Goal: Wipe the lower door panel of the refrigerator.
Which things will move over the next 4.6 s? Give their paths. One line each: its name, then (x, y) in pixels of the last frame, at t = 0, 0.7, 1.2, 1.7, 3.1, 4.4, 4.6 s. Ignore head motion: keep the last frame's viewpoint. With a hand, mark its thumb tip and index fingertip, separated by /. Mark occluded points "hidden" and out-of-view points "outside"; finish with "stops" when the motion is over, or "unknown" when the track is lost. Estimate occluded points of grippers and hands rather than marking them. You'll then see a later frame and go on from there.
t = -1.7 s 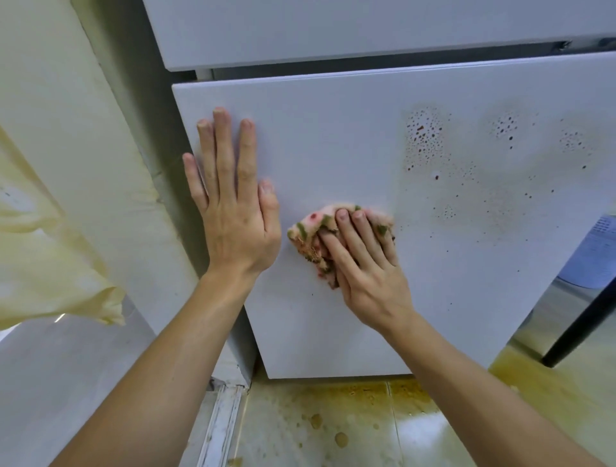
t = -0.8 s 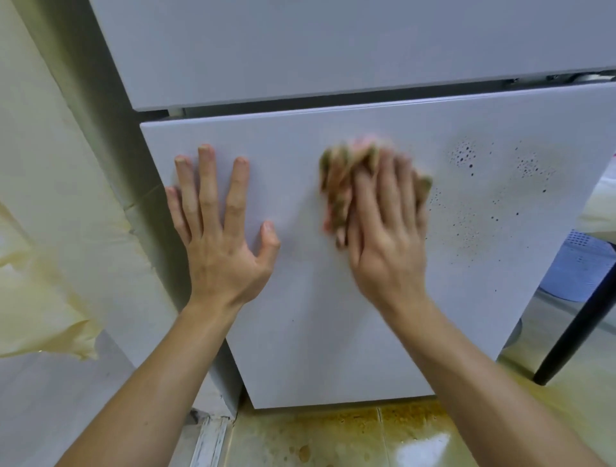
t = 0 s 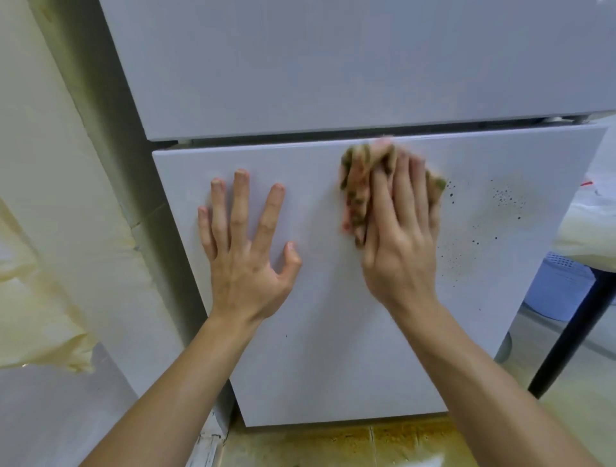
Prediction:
pink patterned cleaning cloth: (383, 187) (416, 179) (403, 261) (419, 255) (479, 276) (523, 257) (513, 277)
left hand: (286, 236)/(268, 180) (288, 237)/(270, 184) (289, 235)/(270, 183) (288, 236)/(271, 184) (339, 240)/(332, 193) (357, 238)/(341, 190) (358, 238)/(341, 190)
right hand: (381, 205)/(388, 162) (414, 200)/(416, 158) (392, 282)/(404, 239) (407, 269)/(421, 236) (462, 287)/(493, 253) (515, 258)/(553, 241) (498, 284)/(549, 266)

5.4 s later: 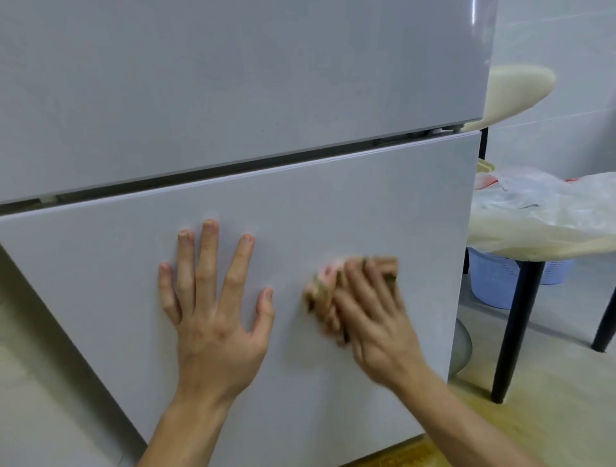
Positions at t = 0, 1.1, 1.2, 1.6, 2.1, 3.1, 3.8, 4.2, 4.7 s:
pink patterned cleaning cloth: (346, 294) (439, 239) (433, 307) (396, 270) (328, 361) (238, 308) (228, 392) (169, 206) (165, 352)
left hand: (261, 284)/(237, 234) (284, 294)/(274, 248) (277, 298)/(269, 252) (272, 305)/(253, 261) (243, 320)/(227, 274) (171, 331)/(156, 278) (135, 337)/(117, 280) (104, 338)/(90, 283) (74, 342)/(51, 288)
right hand: (345, 306)/(335, 274) (429, 259)/(454, 227) (422, 318)/(453, 285) (375, 300)/(395, 245) (318, 387)/(308, 352) (243, 318)/(218, 289) (253, 400)/(210, 379) (174, 239)/(158, 187) (188, 351)/(138, 336)

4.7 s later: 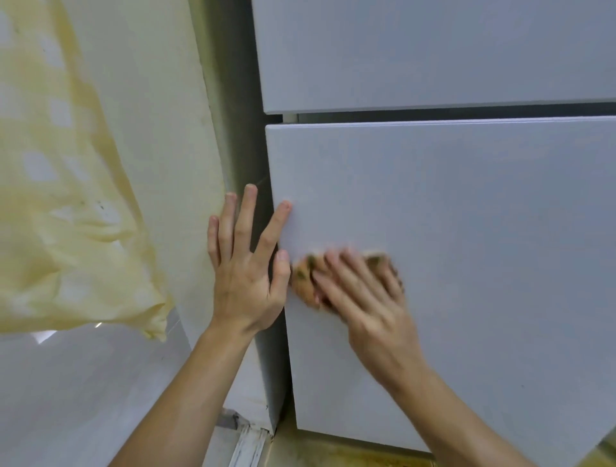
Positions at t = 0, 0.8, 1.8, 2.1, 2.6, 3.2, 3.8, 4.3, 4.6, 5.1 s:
pink patterned cleaning cloth: (341, 280) (320, 344) (444, 230) (420, 374) (539, 221) (533, 327) (539, 378) outside (595, 388) outside
left hand: (277, 247)/(279, 197) (265, 250)/(251, 202) (339, 275)/(337, 227) (352, 282)/(354, 235) (382, 300)/(406, 249) (414, 301)/(431, 248) (478, 299)/(496, 243) (485, 303)/(504, 244) stops
right hand: (355, 287)/(326, 258) (353, 342)/(317, 326) (483, 243)/(463, 224) (448, 373)/(419, 365) (588, 230)/(547, 215) (561, 330)/(532, 323) (568, 384)/(552, 378) outside outside/(599, 385) outside

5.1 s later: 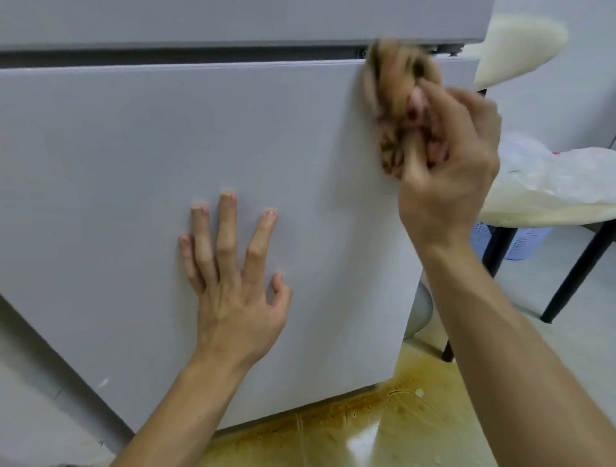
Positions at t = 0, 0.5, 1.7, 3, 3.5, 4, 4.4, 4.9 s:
pink patterned cleaning cloth: (404, 104) (350, 360) (310, 232) (230, 333) (175, 284) (146, 197) (155, 355) (56, 240)
left hand: (270, 269)/(260, 206) (269, 269)/(258, 209) (238, 296)/(201, 243) (180, 313)/(128, 263) (161, 316)/(100, 262) (145, 324)/(87, 269) (125, 333)/(38, 280) (25, 332)/outside
right hand: (427, 136)/(422, 95) (363, 370)/(354, 361) (332, 226)/(327, 215) (252, 330)/(231, 316) (189, 280)/(186, 275) (177, 192)/(171, 186) (173, 342)/(168, 348) (94, 230)/(84, 223)

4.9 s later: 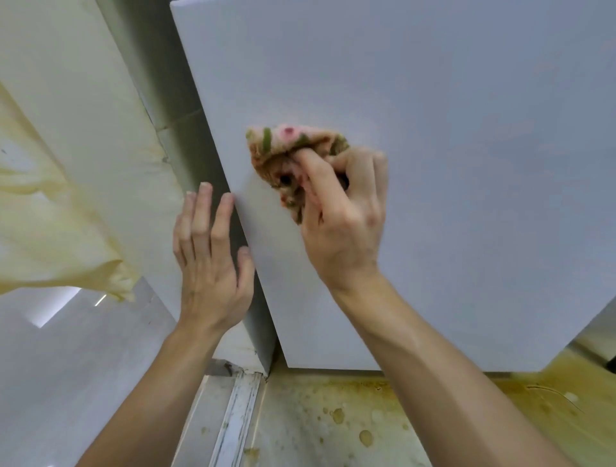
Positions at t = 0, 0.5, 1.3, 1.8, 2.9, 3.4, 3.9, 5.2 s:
pink patterned cleaning cloth: (294, 164) (293, 332) (321, 345) (301, 366) (396, 320) (385, 374) (439, 258) (485, 259)
left hand: (238, 246)/(217, 193) (244, 263)/(228, 220) (246, 270)/(230, 228) (255, 287)/(240, 238) (329, 316)/(318, 274) (336, 312)/(325, 270) (361, 306)/(344, 267) (373, 310)/(370, 263)
right hand: (326, 156)/(315, 150) (306, 326)/(300, 328) (335, 342)/(326, 340) (311, 366)/(306, 365) (413, 315)/(402, 310) (401, 372)/(387, 372) (470, 261)/(450, 248) (509, 257)/(485, 249)

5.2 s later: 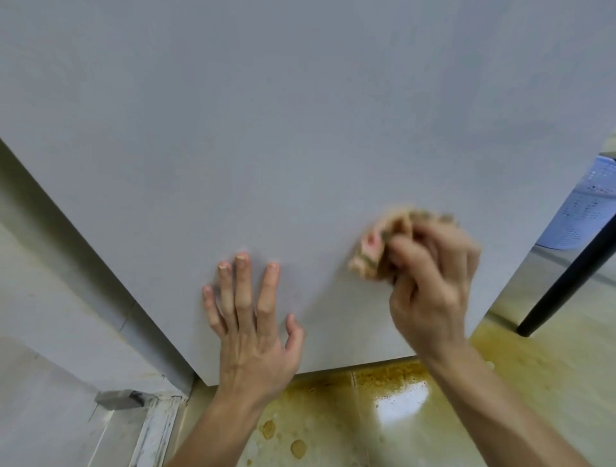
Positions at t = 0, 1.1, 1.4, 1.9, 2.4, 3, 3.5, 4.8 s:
pink patterned cleaning cloth: (390, 245) (300, 83) (285, 306) (182, 162) (148, 195) (205, 318) (418, 99) (428, 329)
left hand: (285, 313)/(268, 262) (263, 284)/(224, 244) (252, 306)/(212, 257) (230, 308)/(160, 271) (215, 314)/(114, 273) (211, 355)/(145, 309) (282, 280)/(280, 237) (343, 265)/(353, 215)
right hand: (413, 240)/(389, 234) (342, 98)/(319, 77) (300, 306)/(284, 300) (197, 166)/(196, 150) (183, 188)/(169, 176) (219, 315)/(205, 317) (479, 107)/(439, 94) (446, 324)/(429, 320)

